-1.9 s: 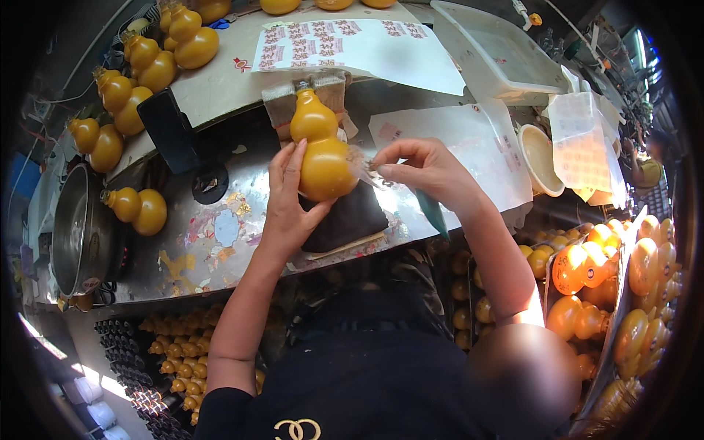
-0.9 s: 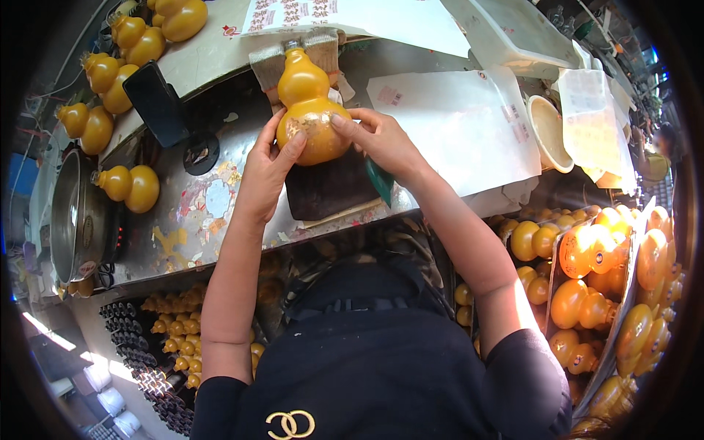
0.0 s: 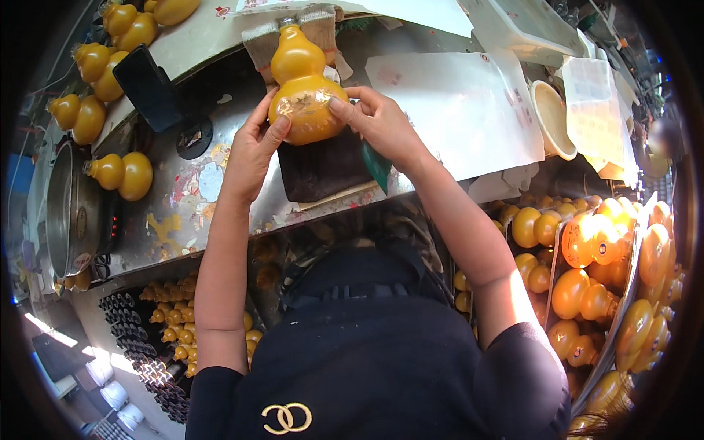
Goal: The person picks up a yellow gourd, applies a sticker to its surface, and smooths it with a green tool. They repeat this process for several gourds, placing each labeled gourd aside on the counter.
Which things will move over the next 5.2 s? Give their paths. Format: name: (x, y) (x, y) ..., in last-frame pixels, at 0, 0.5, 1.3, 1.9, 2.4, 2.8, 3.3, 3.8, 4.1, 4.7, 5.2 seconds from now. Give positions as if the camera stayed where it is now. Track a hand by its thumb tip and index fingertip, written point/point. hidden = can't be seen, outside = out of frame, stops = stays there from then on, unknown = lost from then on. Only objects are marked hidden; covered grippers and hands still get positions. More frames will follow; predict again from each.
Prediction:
green plastic squeegee: (377, 166) (378, 168) (378, 165) (341, 126) (362, 131) (292, 149) (376, 148) (376, 142) (376, 140) (375, 143) (382, 152)
right hand: (330, 107)/(339, 103) (332, 113)/(340, 102) (340, 102)/(345, 106) (340, 131)/(362, 112) (355, 136)/(370, 124) (305, 176)/(296, 169) (332, 95)/(344, 102) (334, 81)/(335, 102) (327, 83)/(333, 104) (334, 81)/(333, 104) (336, 105)/(332, 93)

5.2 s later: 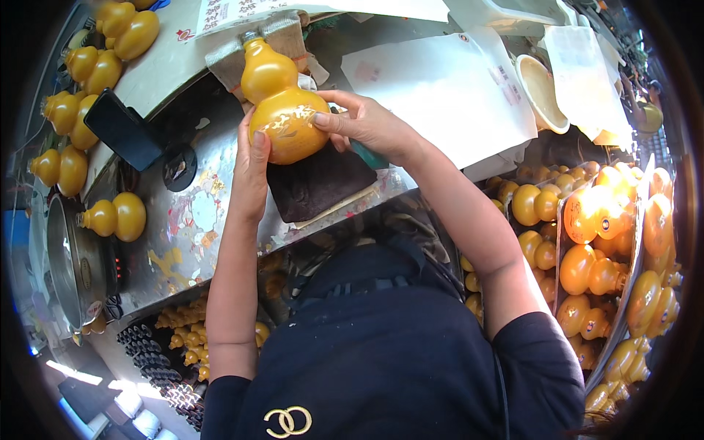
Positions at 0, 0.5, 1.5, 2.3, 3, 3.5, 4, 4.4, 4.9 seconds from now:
green plastic squeegee: (371, 156) (371, 147) (324, 105) (291, 86) (344, 101) (355, 107) (273, 175) (266, 190) (250, 82)
clear decal with gold lettering: (286, 123) (287, 124) (295, 131) (299, 125) (295, 123) (299, 118) (300, 116) (299, 116) (295, 119)
left hand: (254, 128)/(261, 107) (243, 130)/(258, 109) (250, 115)/(263, 98) (245, 115)/(267, 98) (244, 111)/(261, 94) (249, 106)/(276, 96) (256, 104)/(280, 94) (249, 110)/(266, 94) (284, 145)/(262, 111)
right hand: (315, 117)/(310, 101) (319, 114)/(309, 103) (325, 106)/(323, 86) (293, 85)/(290, 58) (343, 103)/(356, 90) (346, 120)/(350, 96) (293, 191)/(270, 185) (291, 181)/(266, 171) (251, 89)/(234, 68)

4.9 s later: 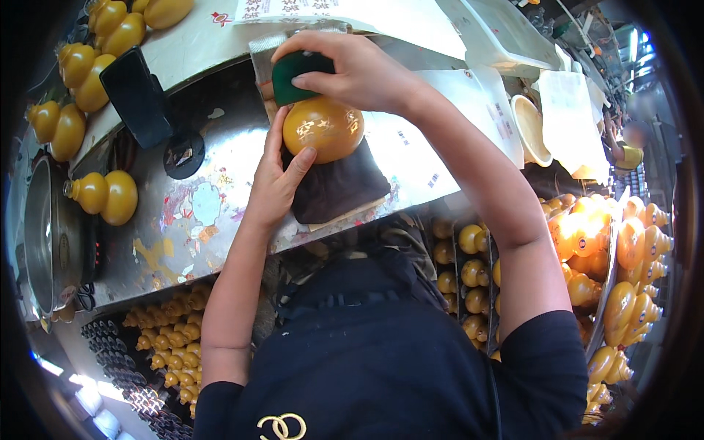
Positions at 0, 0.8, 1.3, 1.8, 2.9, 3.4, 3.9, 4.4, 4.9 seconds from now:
yellow gourd-shaped bottle: (320, 114) (318, 107) (320, 106) (318, 107) (327, 107) (334, 110) (316, 106) (313, 112) (354, 113)
green plastic squeegee: (299, 77) (370, 116) (347, 155) (360, 150) hidden hidden (471, 171) (480, 176) (481, 103)
left hand: (315, 146)/(289, 110) (294, 104)/(288, 89) (285, 100)/(305, 94) (283, 101)/(299, 92) (318, 152)/(298, 90) (327, 155)/(317, 95) (310, 163)/(265, 100) (312, 159)/(274, 110) (326, 166)/(265, 94)
right hand: (300, 84)/(285, 60) (375, 109)/(382, 95) (355, 178)/(355, 176) (374, 169)/(373, 167) (447, 203)/(439, 178) (440, 207)/(436, 179) (466, 123)/(462, 106) (484, 134)/(482, 124) (489, 81)/(493, 80)

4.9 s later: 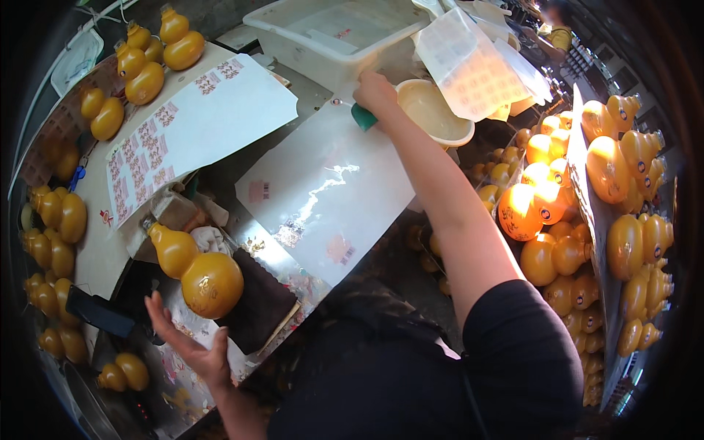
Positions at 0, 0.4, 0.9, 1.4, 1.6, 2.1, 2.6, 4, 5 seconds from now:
green plastic squeegee: (363, 117) (391, 145) (394, 152) (303, 267) (275, 248) (239, 275) (250, 256) stops
clear decal with gold lettering: (218, 286) (218, 286) (218, 286) (218, 286) (218, 286) (218, 286) (223, 272) (226, 275) (226, 278)
round blue sticker: (336, 102) (336, 102) (294, 99) (207, 236) (179, 250) (150, 276) (161, 254) (174, 253) (174, 253)
left hand: (222, 321)/(153, 297) (287, 140)/(277, 109) (295, 109)/(295, 112) (217, 267)/(218, 250) (160, 287)/(158, 274) (163, 268)/(162, 259) (168, 260)/(174, 242) (170, 254)/(173, 240) (168, 253)/(172, 238)
right hand: (355, 90)/(361, 84) (373, 92)/(372, 83) (374, 90)/(380, 65) (226, 223)/(226, 214) (194, 229)/(195, 223) (162, 261)/(167, 253) (184, 236)/(183, 241) (174, 242)/(190, 236) (174, 246)/(190, 233)

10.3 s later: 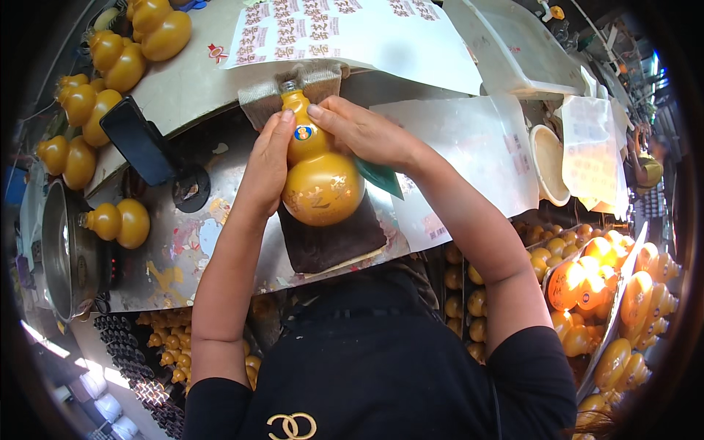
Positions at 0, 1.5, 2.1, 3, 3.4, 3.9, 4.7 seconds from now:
green plastic squeegee: (381, 177) (335, 103) (308, 87) (415, 165) (468, 176) hidden hidden
clear decal with gold lettering: (321, 194) (327, 189) (328, 188) (314, 185) (320, 180) (322, 171) hidden
round blue sticker: (304, 132) (308, 129) (310, 128) (298, 128) (298, 123) (315, 113) hidden
left hand: (286, 110)/(308, 112) (303, 135)/(308, 109) (299, 125)/(306, 106) (300, 105)/(298, 112) (227, 135)/(255, 121) (307, 207)/(282, 158) (321, 205)/(279, 156)
right hand: (311, 109)/(318, 129) (334, 103)/(330, 83) (306, 83)/(305, 64) (443, 128)/(427, 139) (466, 122)/(444, 130) (467, 234)/(465, 224) (443, 245)/(443, 233)

